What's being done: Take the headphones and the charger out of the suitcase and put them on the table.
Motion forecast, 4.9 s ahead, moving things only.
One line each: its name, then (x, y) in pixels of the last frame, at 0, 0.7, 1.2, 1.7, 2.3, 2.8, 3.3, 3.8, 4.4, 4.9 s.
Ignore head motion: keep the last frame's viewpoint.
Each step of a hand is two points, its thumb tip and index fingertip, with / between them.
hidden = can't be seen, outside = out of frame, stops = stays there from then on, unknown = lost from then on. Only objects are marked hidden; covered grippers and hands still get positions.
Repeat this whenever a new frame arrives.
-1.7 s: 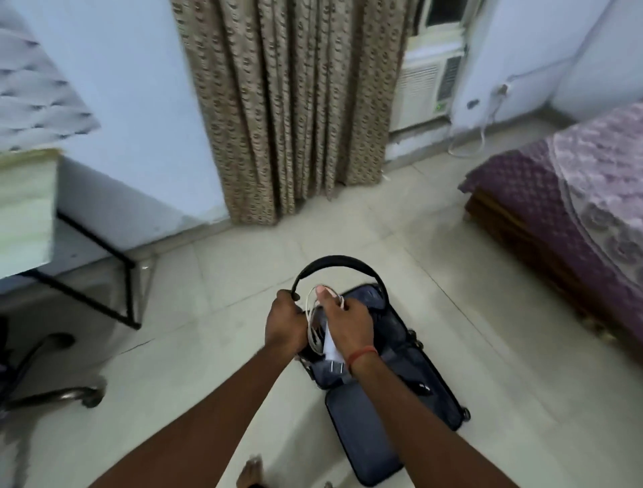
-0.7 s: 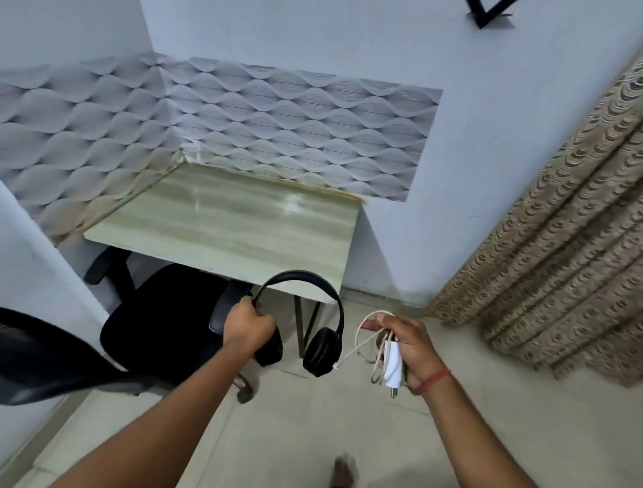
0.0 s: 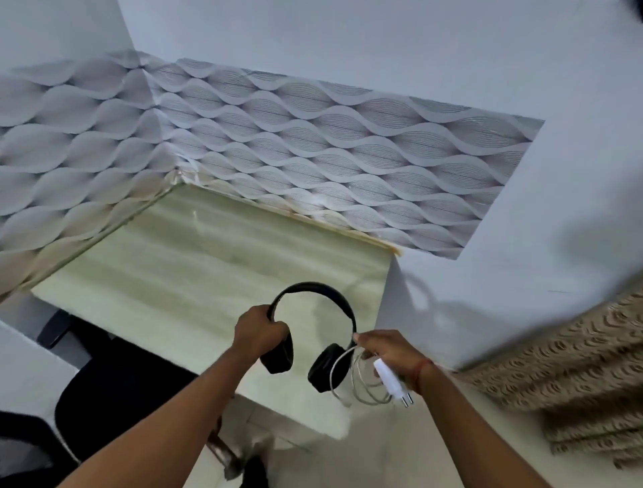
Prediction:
black headphones: (310, 334) (337, 283) (335, 280) (341, 267) (345, 250) stops
white charger with cable: (383, 377) (362, 290) (367, 285) (369, 277) (368, 261) (316, 246) (232, 246) (178, 219) (166, 194) (169, 185)
left hand: (279, 329)/(276, 329) (320, 265)/(311, 259) (323, 264)/(302, 259) (333, 263)/(317, 263) (332, 244)/(320, 239) (296, 237)/(292, 250) (209, 244)/(215, 250) (186, 217)/(191, 221) (160, 190)/(170, 199) (167, 216)/(160, 210)
right hand: (353, 336)/(355, 348) (362, 270)/(366, 284) (365, 276)/(370, 281) (361, 262)/(365, 273) (367, 249)/(367, 255) (304, 226)/(301, 239) (224, 225)/(227, 227) (182, 210)/(190, 222) (176, 202)/(178, 206) (178, 190)/(175, 190)

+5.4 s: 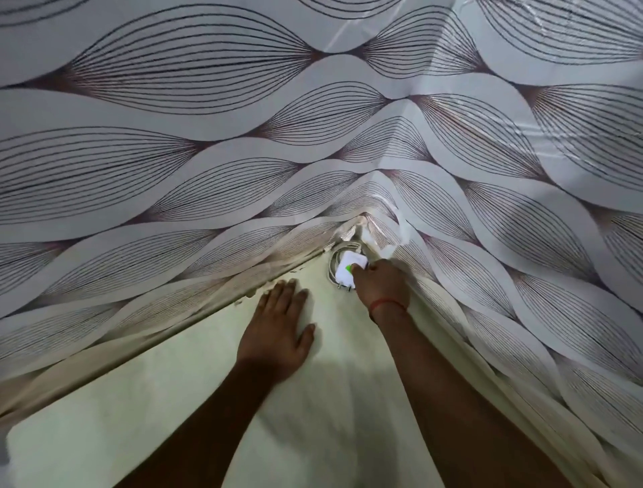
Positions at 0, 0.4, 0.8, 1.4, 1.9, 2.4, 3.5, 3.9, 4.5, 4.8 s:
left hand: (312, 324)/(302, 290) (311, 325)/(302, 292) (380, 413)/(371, 390) unknown
right hand: (353, 263)/(364, 273) (373, 288)/(375, 289) (511, 432)/(507, 476) unknown

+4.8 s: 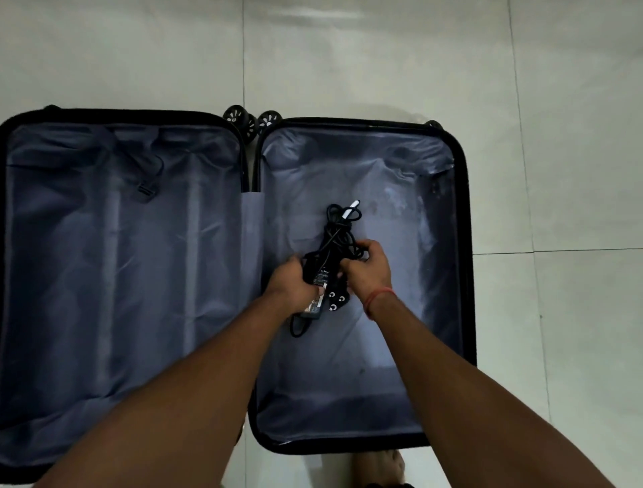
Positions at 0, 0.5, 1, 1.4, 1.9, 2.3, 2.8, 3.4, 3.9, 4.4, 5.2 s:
black laptop charger with cord: (330, 264) (315, 249) hidden hidden hidden hidden hidden hidden hidden hidden hidden
left hand: (321, 288)/(308, 270) (296, 312)/(301, 291) unknown
right hand: (340, 268)/(350, 244) (386, 320)/(378, 205) unknown

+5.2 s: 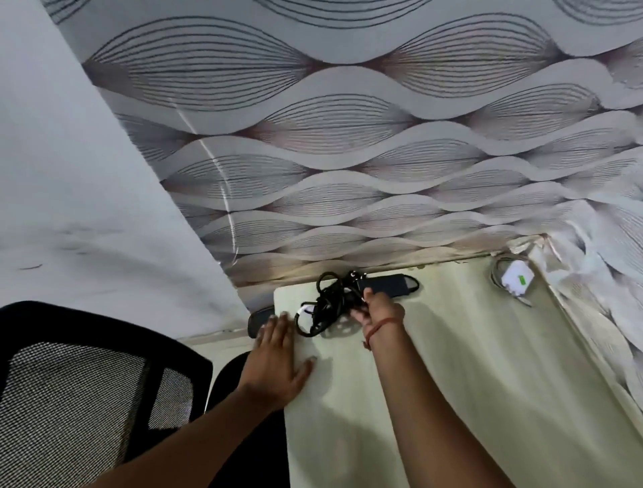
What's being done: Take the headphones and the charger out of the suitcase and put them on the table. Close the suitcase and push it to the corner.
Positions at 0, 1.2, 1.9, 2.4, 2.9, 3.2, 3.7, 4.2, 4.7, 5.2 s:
left hand: (310, 356)/(287, 324) (321, 407)/(318, 363) outside unknown
right hand: (361, 291)/(362, 297) (378, 333)/(375, 341) unknown

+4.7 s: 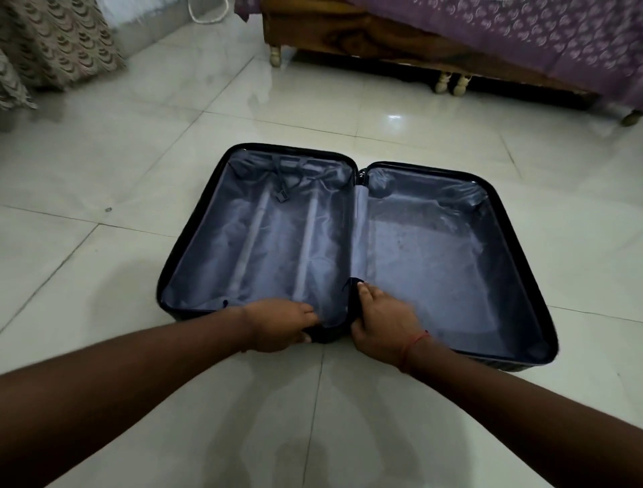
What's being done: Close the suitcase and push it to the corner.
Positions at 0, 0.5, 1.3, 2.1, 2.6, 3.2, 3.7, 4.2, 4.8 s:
dark hard-shell suitcase: (358, 250) (358, 250) (358, 250) (342, 237) (382, 236) (441, 248) (446, 252) (450, 242) (453, 241)
left hand: (308, 335)/(315, 323) (215, 328)/(244, 303) (239, 264)/(248, 263) (180, 170)/(180, 172) (290, 14)/(273, 59) (489, 111)/(463, 114) (387, 238)/(387, 260) (402, 223)/(395, 243) (358, 270)/(370, 275)
right hand: (355, 315)/(361, 282) (283, 336)/(285, 318) (318, 323)/(323, 281) (297, 278)/(314, 245) (306, 171)/(295, 169) (532, 145)/(516, 148) (573, 281)/(551, 304) (572, 290)/(549, 300) (407, 328)/(438, 304)

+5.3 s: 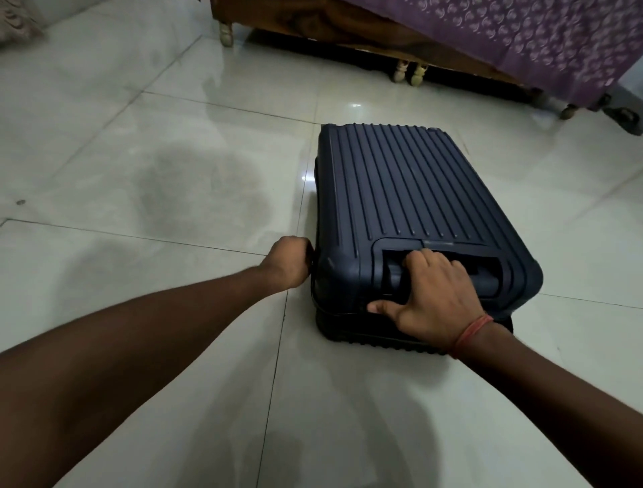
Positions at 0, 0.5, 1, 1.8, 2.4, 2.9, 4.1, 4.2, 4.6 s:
dark hard-shell suitcase: (417, 229) (407, 228) (406, 233) (413, 236) (411, 237) (411, 236) (369, 225) (362, 226) (351, 227)
left hand: (304, 258)/(304, 262) (304, 315)/(303, 324) (298, 317)/(297, 323) (337, 346)/(337, 356) (339, 349)/(344, 347) (357, 334)/(384, 311) (359, 307)/(366, 302) (341, 308)/(348, 307) (331, 314)/(320, 304)
right hand: (368, 305)/(405, 274) (367, 320)/(397, 285) (343, 318)/(321, 327) (392, 309)/(383, 305) (350, 331)/(344, 342) (367, 343)/(365, 346) (443, 338)/(457, 356) (434, 337)/(450, 354) (427, 330)/(442, 343)

